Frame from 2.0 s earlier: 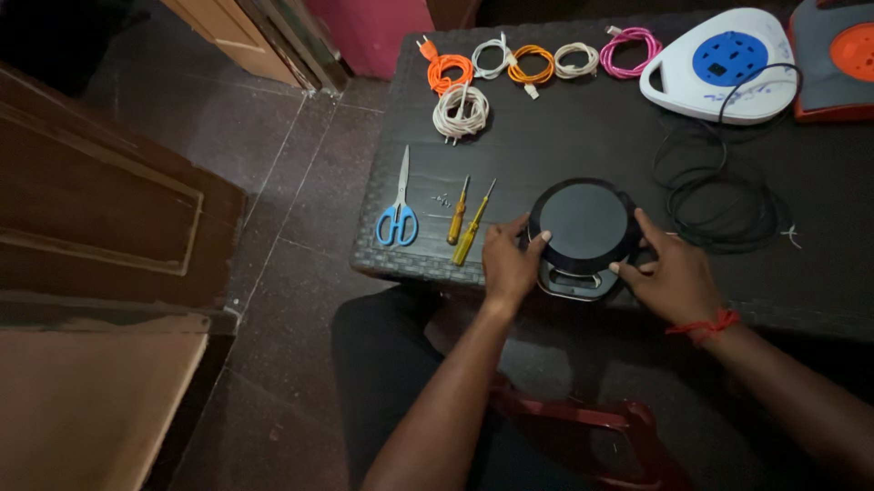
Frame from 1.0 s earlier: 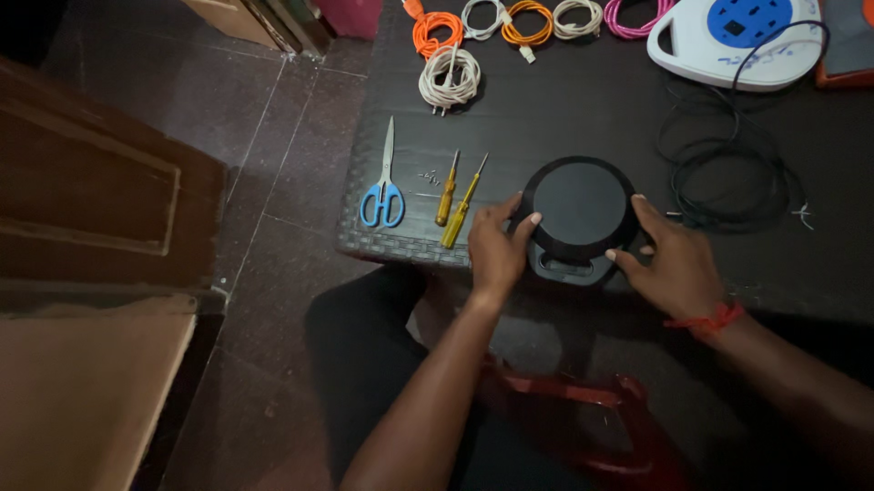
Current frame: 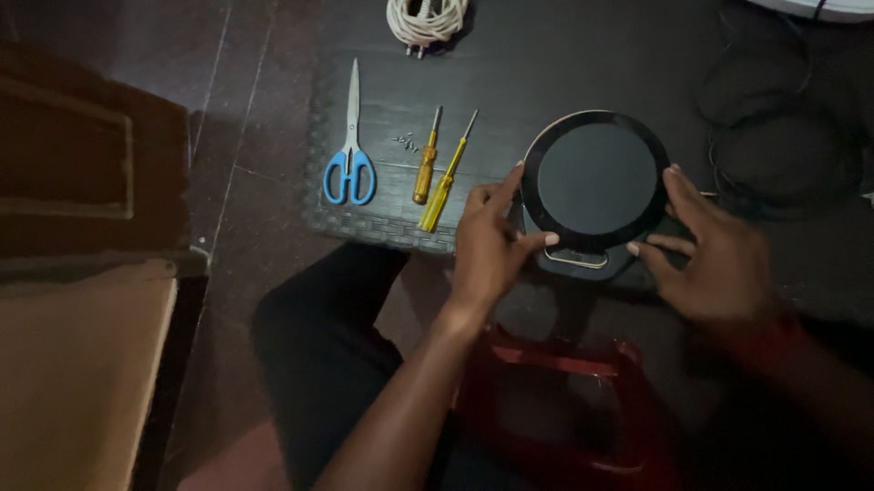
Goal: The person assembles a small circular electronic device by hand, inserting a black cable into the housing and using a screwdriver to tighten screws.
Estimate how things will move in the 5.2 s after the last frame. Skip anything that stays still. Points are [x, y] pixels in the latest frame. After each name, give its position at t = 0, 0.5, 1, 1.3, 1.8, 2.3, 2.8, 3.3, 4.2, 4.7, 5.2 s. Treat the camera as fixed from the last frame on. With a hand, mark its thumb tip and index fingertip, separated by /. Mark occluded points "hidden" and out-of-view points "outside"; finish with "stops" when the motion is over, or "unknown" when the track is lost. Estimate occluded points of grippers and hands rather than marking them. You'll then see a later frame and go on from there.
round black extension reel housing: [594, 188] [596, 190] [591, 183] [595, 183] [598, 188] [600, 192] [598, 192] [600, 192] [598, 157] stops
left hand: [555, 241]/[523, 164] [550, 226]/[518, 167] [529, 203]/[513, 153] [533, 197]/[519, 148] [538, 204]/[520, 166] [540, 207]/[523, 169] [537, 205]/[520, 168] [543, 223]/[515, 212] [520, 192]/[507, 228] [384, 180]/[380, 170] [383, 161]/[367, 145]
right hand: [640, 246]/[671, 167] [639, 236]/[670, 165] [644, 241]/[662, 173] [652, 242]/[674, 181] [652, 245]/[674, 181] [650, 251]/[676, 188] [641, 254]/[669, 188] [642, 250]/[676, 190] [673, 211]/[709, 132] [448, 187]/[428, 177] [409, 144]/[400, 123]

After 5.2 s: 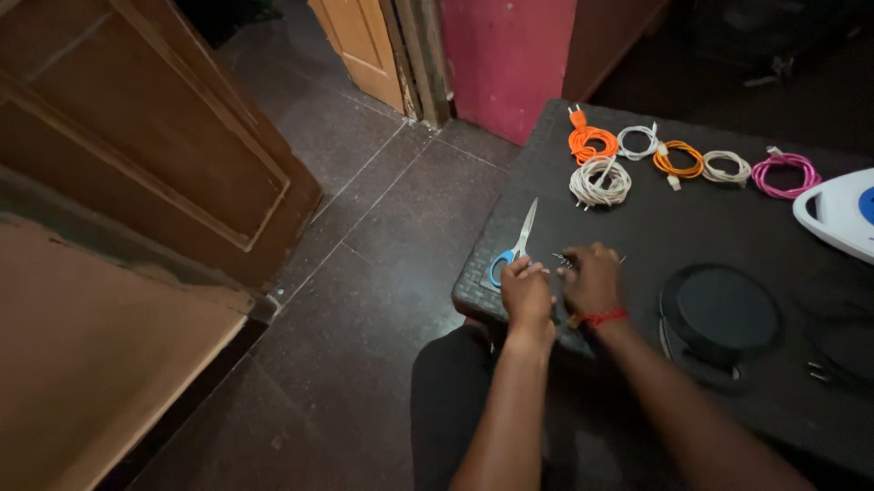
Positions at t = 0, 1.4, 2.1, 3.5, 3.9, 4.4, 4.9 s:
round black extension reel housing: [720, 321] [720, 321] [720, 321] [758, 321] [767, 317] [754, 323] [751, 326]
small metal screw: hidden [581, 260] [678, 307] [763, 389] [762, 390] [745, 375] hidden
left hand: [542, 274]/[528, 260] [582, 272]/[576, 266] [674, 307]/[674, 305] [760, 383]/[749, 384] [747, 383]/[748, 387] [689, 351]/[682, 357] [700, 360]/[681, 378]
right hand: [564, 270]/[565, 254] [589, 259]/[590, 255] [694, 308]/[691, 299] [764, 402]/[755, 346] [773, 392]/[765, 352] [755, 375]/[753, 368] [740, 384]/[738, 378]

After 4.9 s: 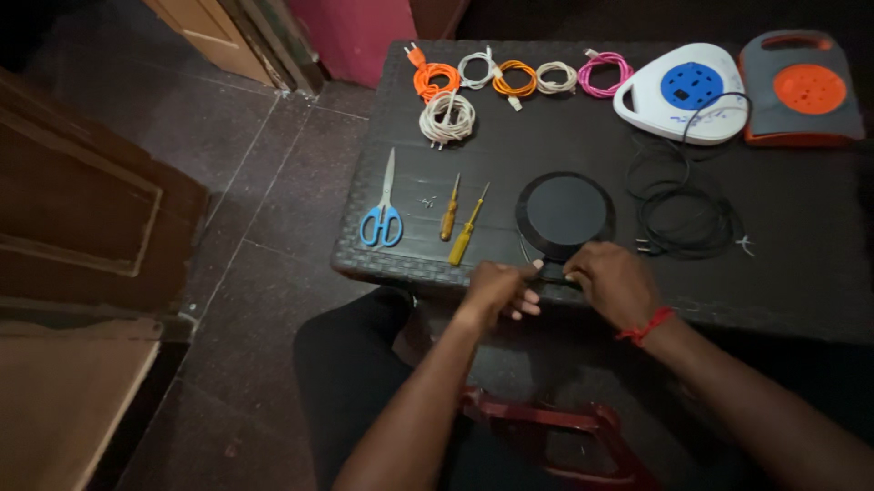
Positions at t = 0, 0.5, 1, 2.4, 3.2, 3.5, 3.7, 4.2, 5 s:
round black extension reel housing: [565, 221] [566, 218] [566, 216] [575, 220] [587, 217] stops
long yellow screwdriver: [467, 229] [467, 229] [467, 229] [485, 218] [706, 260] [707, 251] [704, 246] [683, 229] [672, 232]
left hand: [540, 263]/[533, 282] [547, 266]/[532, 288] [548, 268]/[539, 289] [470, 243]/[465, 248] [569, 277]/[566, 258] [577, 285]/[573, 256] [577, 283]/[573, 259] [577, 280]/[574, 268] [574, 270]/[575, 268]
right hand: [571, 273]/[569, 268] [572, 275]/[569, 270] [576, 273]/[572, 268] [577, 260]/[567, 225] [658, 265]/[658, 242] [674, 255]/[684, 226] [669, 253]/[671, 235] [647, 239]/[650, 223] [634, 233]/[636, 219]

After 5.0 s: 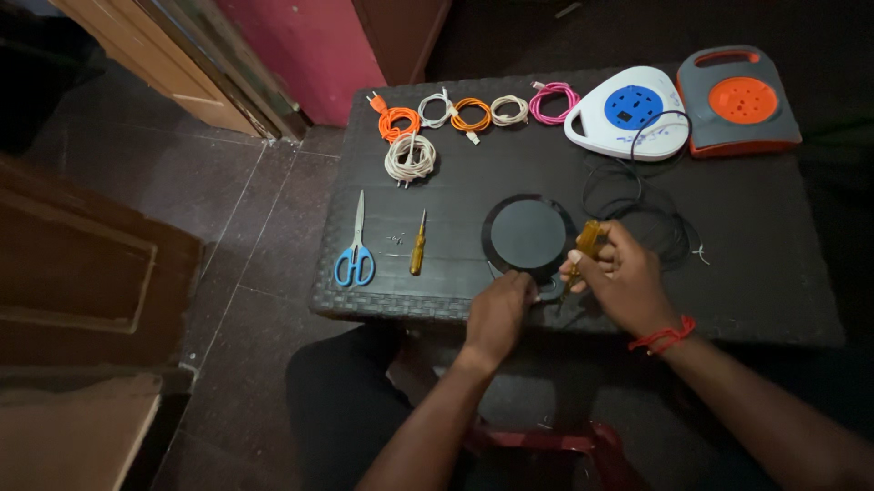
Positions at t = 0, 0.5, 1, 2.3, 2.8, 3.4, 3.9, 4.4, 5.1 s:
long yellow screwdriver: [580, 254] [580, 253] [579, 252] [572, 256] [555, 267] [553, 269] [552, 272] [554, 268] [549, 277]
left hand: [530, 294]/[530, 292] [532, 296]/[530, 294] [534, 295]/[534, 289] [536, 306]/[525, 292] stops
right hand: [575, 254]/[577, 241] [576, 256]/[577, 244] [575, 254]/[571, 240] [572, 254]/[578, 217] [553, 271]/[554, 235] [551, 276]/[551, 238] [550, 276]/[553, 241] [552, 275]/[555, 240] [538, 293]/[544, 254]

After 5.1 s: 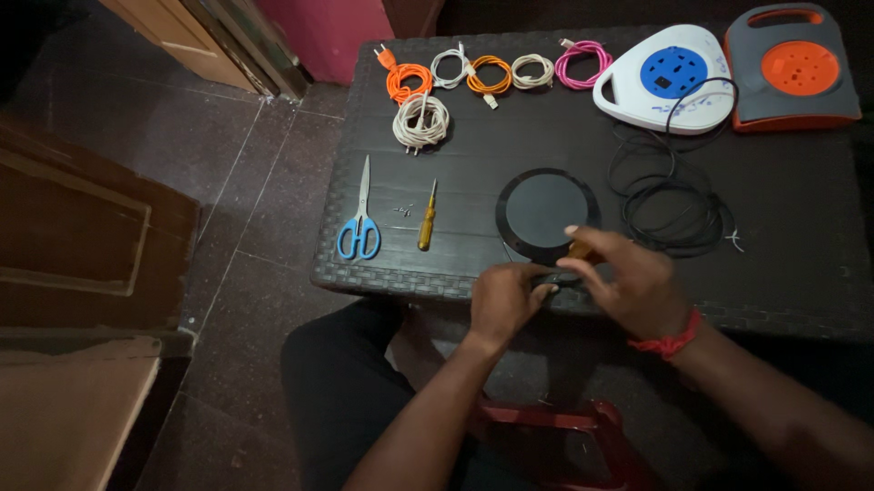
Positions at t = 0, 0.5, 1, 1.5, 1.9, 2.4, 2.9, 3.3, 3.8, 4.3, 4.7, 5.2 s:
right hand: [563, 271]/[572, 228] [558, 271]/[582, 243] [557, 285]/[551, 248] [560, 281]/[549, 250] [547, 292]/[539, 257] [550, 284]/[535, 247] [557, 304]/[531, 275] [556, 296]/[544, 252] [559, 284]/[574, 255] [582, 278]/[542, 232] [557, 277]/[574, 256] [590, 272]/[552, 229]

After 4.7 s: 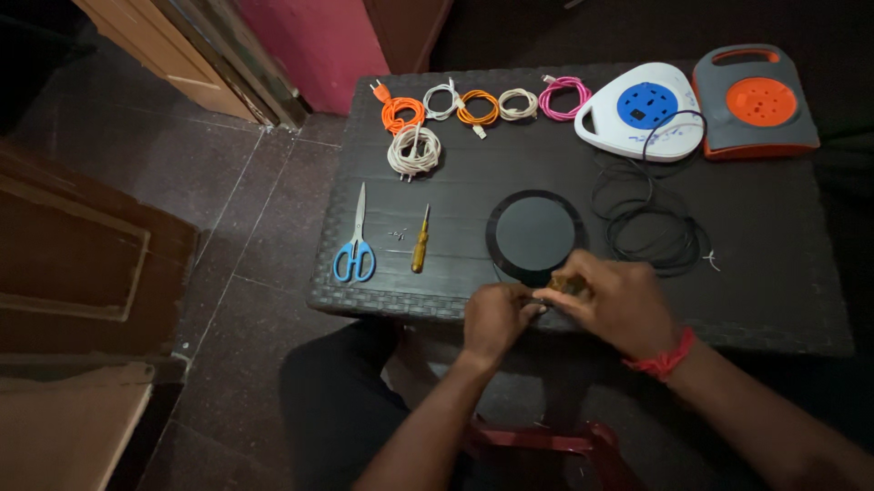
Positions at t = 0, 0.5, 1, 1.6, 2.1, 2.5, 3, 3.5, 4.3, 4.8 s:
round black extension reel housing: [535, 241] [537, 240] [540, 242] [540, 242] [539, 242] [538, 243] [533, 242] [533, 245] [510, 242] [510, 242]
long yellow screwdriver: [564, 284] [557, 284] [582, 271] [569, 278] [558, 284] [559, 281] [593, 259] [608, 240] [335, 257] [350, 244]
left hand: [544, 307]/[535, 292] [547, 307]/[539, 292] [548, 304]/[539, 291] [551, 304]/[539, 291] [550, 305]/[540, 291] [549, 304]/[537, 294] [545, 300]/[535, 285] [527, 291]/[543, 286] [350, 261]/[350, 259] [376, 252]/[373, 253]
right hand: [544, 298]/[560, 277] [575, 292]/[539, 252] [564, 284]/[577, 267] [560, 298]/[546, 261] [554, 293]/[548, 273] [541, 291]/[557, 277] [585, 262]/[607, 248] [647, 223]/[638, 234] [410, 231]/[403, 219] [412, 229]/[408, 224]

